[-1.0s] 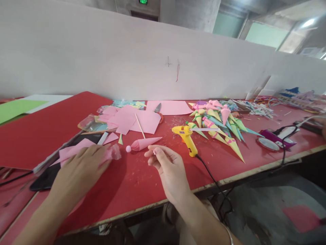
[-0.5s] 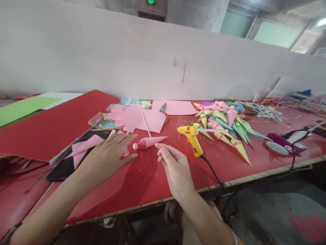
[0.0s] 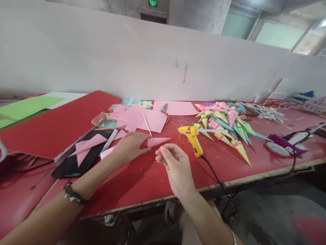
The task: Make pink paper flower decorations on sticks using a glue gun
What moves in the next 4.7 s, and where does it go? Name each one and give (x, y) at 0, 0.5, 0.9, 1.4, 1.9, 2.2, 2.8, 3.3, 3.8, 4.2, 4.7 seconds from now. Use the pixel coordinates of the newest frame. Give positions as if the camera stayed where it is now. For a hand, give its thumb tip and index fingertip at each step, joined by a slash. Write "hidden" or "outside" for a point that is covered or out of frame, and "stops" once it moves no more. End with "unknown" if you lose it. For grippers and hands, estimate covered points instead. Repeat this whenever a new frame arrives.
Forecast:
pink paper cone with swirl top: (153, 142) (150, 150) (145, 150) (144, 148) (134, 151) (133, 155) (133, 159) (139, 155) stops
left hand: (152, 147)/(152, 142) (149, 157)/(154, 144) (147, 147)/(149, 126) (153, 147)/(157, 137) (141, 140)/(146, 150) (139, 140)/(145, 158) (142, 149)/(148, 151) (142, 153)/(149, 148) (140, 152)/(149, 151) (144, 155)/(150, 155) (143, 156)/(150, 153)
right hand: (161, 147)/(161, 148) (165, 147)/(157, 143) (160, 150)/(153, 146) (158, 151)/(150, 147) (160, 149)/(156, 146) (158, 151)/(155, 153) (154, 153)/(151, 153) (149, 156)/(145, 156) (148, 157)/(141, 155) (145, 160)/(141, 158) (145, 162)/(140, 163)

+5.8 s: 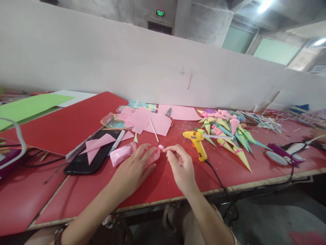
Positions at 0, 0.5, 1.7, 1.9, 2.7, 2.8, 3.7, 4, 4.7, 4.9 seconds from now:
pink paper cone with swirl top: (154, 157) (155, 150) (155, 150) (155, 150) (149, 152) (150, 151) (152, 157) (152, 157) (152, 160) (151, 160)
plastic bag of pink clay: (122, 154) (132, 143) (148, 167) (142, 156) (128, 148) stops
left hand: (151, 160)/(156, 148) (137, 150)/(138, 144) (156, 165)/(159, 150) (148, 157)/(151, 145) (148, 156)/(150, 150) (150, 154)/(151, 148) (156, 160)/(159, 153) (156, 162)/(157, 152) (156, 165)/(160, 149) (155, 165)/(160, 150)
right hand: (169, 152)/(163, 153) (167, 154)/(160, 155) (155, 161)/(155, 166) (167, 151)/(165, 154) (168, 150)/(164, 148) (167, 151)/(165, 148) (163, 156)/(160, 155) (162, 159)/(158, 159) (160, 159)/(157, 152) (159, 161)/(157, 153)

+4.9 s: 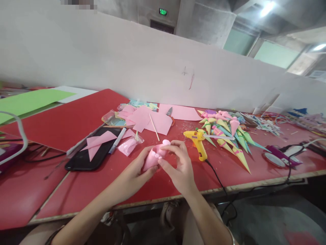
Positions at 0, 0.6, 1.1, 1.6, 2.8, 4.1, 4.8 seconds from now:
pink paper cone with swirl top: (153, 158) (153, 160) (152, 161) (149, 153) hidden (145, 158) (147, 145)
plastic bag of pink clay: (130, 146) (130, 146) (130, 146) (130, 146) (149, 154) (131, 139) (126, 146)
left hand: (157, 163)/(161, 148) (155, 165)/(162, 148) (156, 166)/(162, 147) (147, 161)/(148, 148) (143, 157)/(153, 147) (125, 147)/(135, 137) (147, 150)/(151, 142)
right hand: (160, 159)/(159, 151) (161, 158)/(158, 157) (160, 160)/(158, 159) (180, 150)/(175, 140) (162, 156)/(154, 151) (175, 145)/(173, 145) (170, 148)/(167, 145)

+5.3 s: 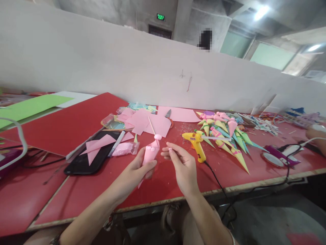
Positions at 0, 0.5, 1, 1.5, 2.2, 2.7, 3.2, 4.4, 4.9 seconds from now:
pink paper cone with swirl top: (150, 154) (155, 157) (155, 159) (156, 161) (157, 152) (145, 149) stops
plastic bag of pink clay: (124, 149) (124, 149) (124, 149) (124, 149) (124, 149) (124, 149) hidden (151, 167) (131, 144)
left hand: (156, 158)/(156, 156) (163, 164)/(161, 154) (162, 166)/(162, 151) (162, 169)/(162, 149) (144, 164)/(146, 151) (136, 155)/(133, 143) unknown
right hand: (169, 149)/(165, 146) (168, 153)/(161, 149) (162, 157)/(164, 149) (160, 158)/(157, 148) (165, 151)/(163, 147) (176, 150)/(177, 143) (169, 154)/(166, 153) (151, 165)/(150, 167) (174, 147)/(168, 145)

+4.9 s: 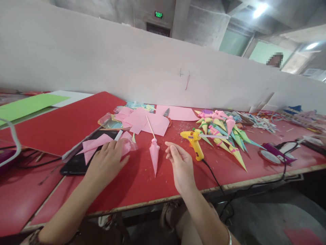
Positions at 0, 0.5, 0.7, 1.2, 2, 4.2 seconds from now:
pink paper cone with swirl top: (154, 155) (154, 155) (157, 153) (157, 146) (153, 157) (138, 165)
plastic bag of pink clay: (127, 144) (123, 152) (123, 152) (123, 152) (123, 152) hidden
left hand: (126, 153)/(125, 144) (159, 151)/(154, 137) (161, 154)/(155, 136) (158, 152)/(159, 139) (163, 161)/(153, 172) unknown
right hand: (172, 146)/(165, 144) (170, 147)/(165, 153) (168, 149)/(166, 154) (168, 149)/(170, 152) (161, 154)/(158, 151) (157, 159)/(151, 155)

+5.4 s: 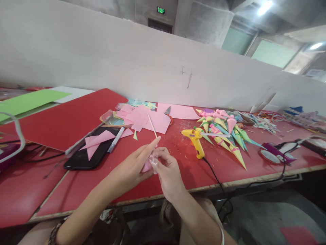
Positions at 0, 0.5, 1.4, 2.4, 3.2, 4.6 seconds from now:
pink paper cone with swirl top: (140, 161) (140, 161) (144, 154) (153, 154) (155, 154) (142, 154)
plastic bag of pink clay: (149, 164) (141, 155) (119, 152) (119, 152) (119, 152) (126, 148)
left hand: (155, 166)/(160, 140) (144, 156)/(148, 133) (146, 158)/(148, 148) (154, 151)/(157, 141) (158, 155)/(161, 141) (133, 146)/(130, 144)
right hand: (149, 160)/(150, 160) (167, 147)/(166, 149) (165, 147)/(160, 150) (163, 149)/(160, 146) stops

